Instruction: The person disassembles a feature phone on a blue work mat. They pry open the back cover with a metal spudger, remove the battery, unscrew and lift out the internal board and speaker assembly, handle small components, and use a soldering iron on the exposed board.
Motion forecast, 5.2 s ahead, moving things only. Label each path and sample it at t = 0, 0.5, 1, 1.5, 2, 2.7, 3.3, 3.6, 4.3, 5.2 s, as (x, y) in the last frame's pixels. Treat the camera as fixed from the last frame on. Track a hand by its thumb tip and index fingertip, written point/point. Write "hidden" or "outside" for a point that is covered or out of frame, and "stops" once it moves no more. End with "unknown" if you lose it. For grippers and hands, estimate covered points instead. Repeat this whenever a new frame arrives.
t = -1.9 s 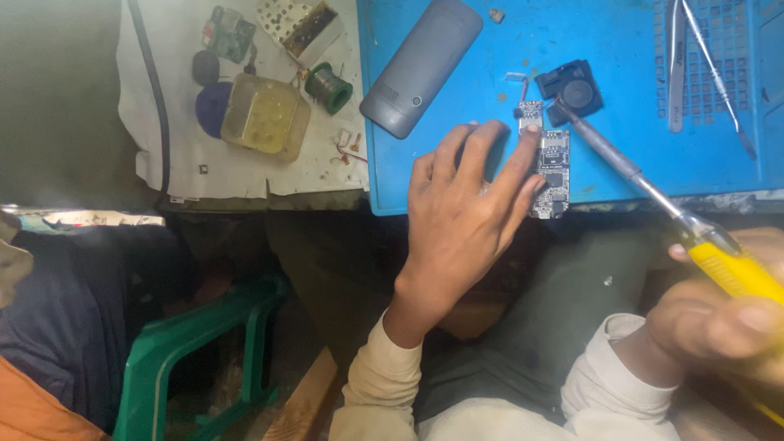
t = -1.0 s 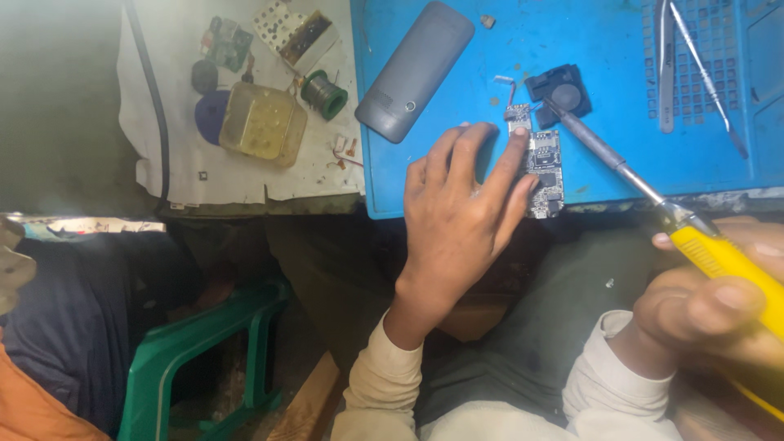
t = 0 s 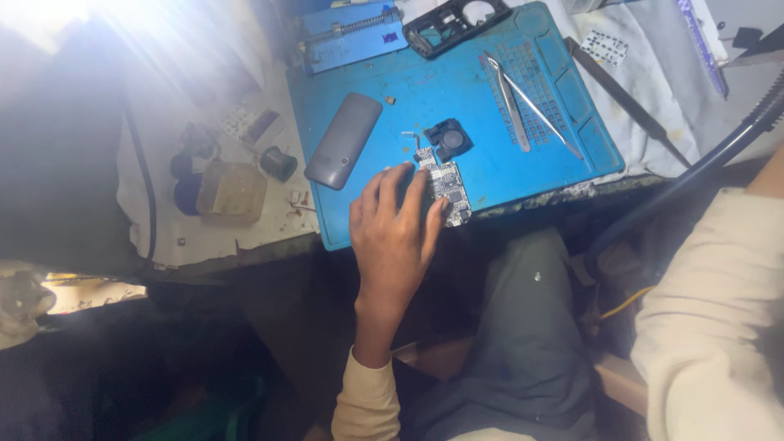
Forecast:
phone circuit board: (446, 187) (446, 187) (446, 187) (475, 148) (462, 158) (455, 176) (465, 172) (472, 169) stops
black speaker assembly: (450, 138) (450, 138) (450, 138) (414, 144) (426, 114) (438, 124) stops
small copper and metal component: hidden hidden hidden (447, 124) (454, 127) (457, 141) (463, 136) (468, 132) stops
left hand: (442, 202)/(421, 172) (441, 199)/(420, 171) (409, 191)/(376, 145) (437, 173)/(400, 124) (419, 137)/(413, 91) (374, 213)/(390, 150) (350, 205)/(347, 169) (365, 183)/(343, 148) (422, 102)/(419, 80) (454, 327)/(456, 307)
right hand: (771, 84)/(769, 67) (729, 34)/(748, 10) (484, 211)/(501, 163) (508, 145)/(510, 134) (479, 180)/(482, 164) (467, 201)/(460, 180) (454, 178)/(457, 168) (488, 252)/(498, 249) (558, 247)/(549, 238) outside

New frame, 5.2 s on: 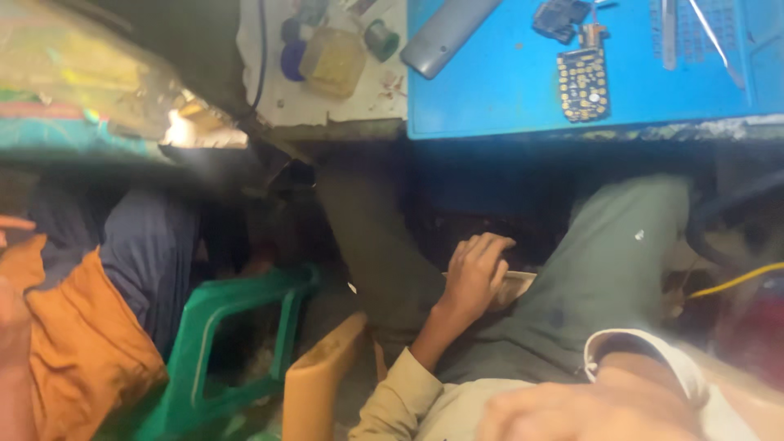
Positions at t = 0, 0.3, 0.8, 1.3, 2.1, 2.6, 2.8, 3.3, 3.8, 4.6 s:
phone circuit board: (583, 80) (583, 80) (581, 79) (565, 93) (553, 80) (552, 80) (550, 81) (550, 85) stops
curved metal tweezers: (669, 21) (669, 21) (669, 21) (669, 21) outside (730, 107) (749, 103) (650, 113) (633, 118) (632, 120)
small copper and metal component: (593, 34) (593, 34) (590, 38) (583, 60) (584, 55) (581, 64) (581, 66) (579, 70) (577, 77) (577, 78)
left hand: (503, 263)/(510, 245) (507, 254)/(514, 238) (573, 143)/(588, 83) (581, 157)/(567, 115) (551, 141)/(556, 103) (526, 145)/(546, 107) (525, 150)/(547, 108) (543, 148)/(538, 114) (530, 143)/(538, 119) (528, 146)/(536, 121)
right hand: outside (772, 403)/(739, 409) (692, 84)/(700, 55) (666, 76)/(681, 56) (770, 83)/outside outside/(779, 118) outside (634, 152)/(650, 117) (619, 154)/(624, 121) (620, 158)/(623, 121)

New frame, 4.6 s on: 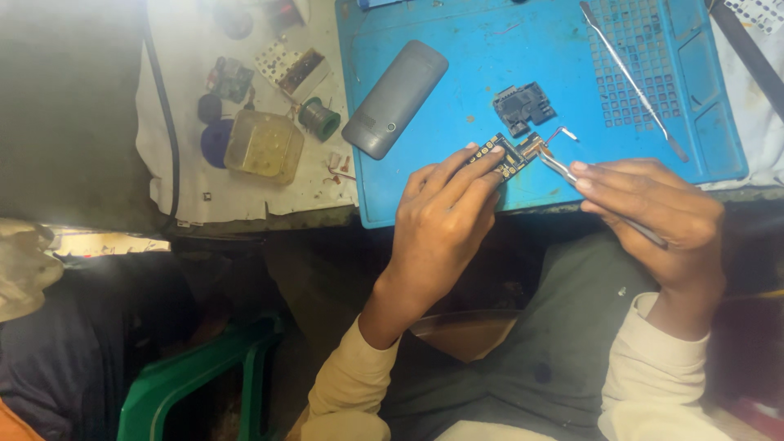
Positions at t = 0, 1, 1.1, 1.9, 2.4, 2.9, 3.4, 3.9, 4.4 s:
curved metal tweezers: (600, 200) (595, 170) (594, 167) (591, 157) (591, 155) (585, 160) (597, 160) (610, 168) (605, 161)
right hand: (581, 206)/(582, 174) (617, 197)/(600, 168) (616, 192)/(599, 165) (600, 170)/(591, 154) (592, 158)/(598, 160) (586, 168)/(587, 159) (583, 159)/(588, 152) (594, 170)/(604, 159) (588, 158)/(594, 154)

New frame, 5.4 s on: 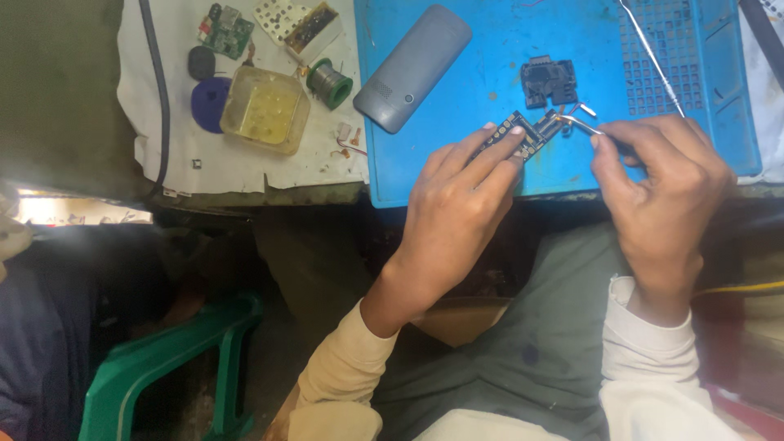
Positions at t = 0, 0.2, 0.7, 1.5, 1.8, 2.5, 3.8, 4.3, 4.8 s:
phone circuit board: (521, 135) (521, 135) (508, 138) (506, 136) (519, 132) (510, 123) (484, 124) (493, 128) (483, 125)
black speaker assembly: (549, 82) (549, 82) (549, 82) (549, 82) (545, 77) (546, 69) (507, 72) (513, 78) (517, 90)
curved metal tweezers: (617, 145) (621, 144) (691, 130) (687, 143) (678, 141) (660, 160) (603, 134) (595, 139) (595, 139)
small copper and metal component: (559, 120) (566, 114) (648, 87) (606, 88) (606, 88) (606, 88) (606, 88) (558, 61) (519, 38)
left hand: (504, 188)/(514, 162) (502, 189)/(515, 163) (506, 184)/(494, 141) (486, 177)/(478, 135) (507, 173)/(495, 147) (489, 165)/(468, 135) (477, 179)/(468, 154) (478, 180)/(478, 151) (463, 168)/(481, 141)
right hand: (604, 147)/(608, 139) (609, 141)/(611, 134) (675, 144)/(682, 124) (676, 168)/(687, 146) (663, 161)/(671, 139) (648, 175)/(655, 150) (601, 152)/(606, 132) (602, 85)/(598, 69) (545, 106)/(509, 64)

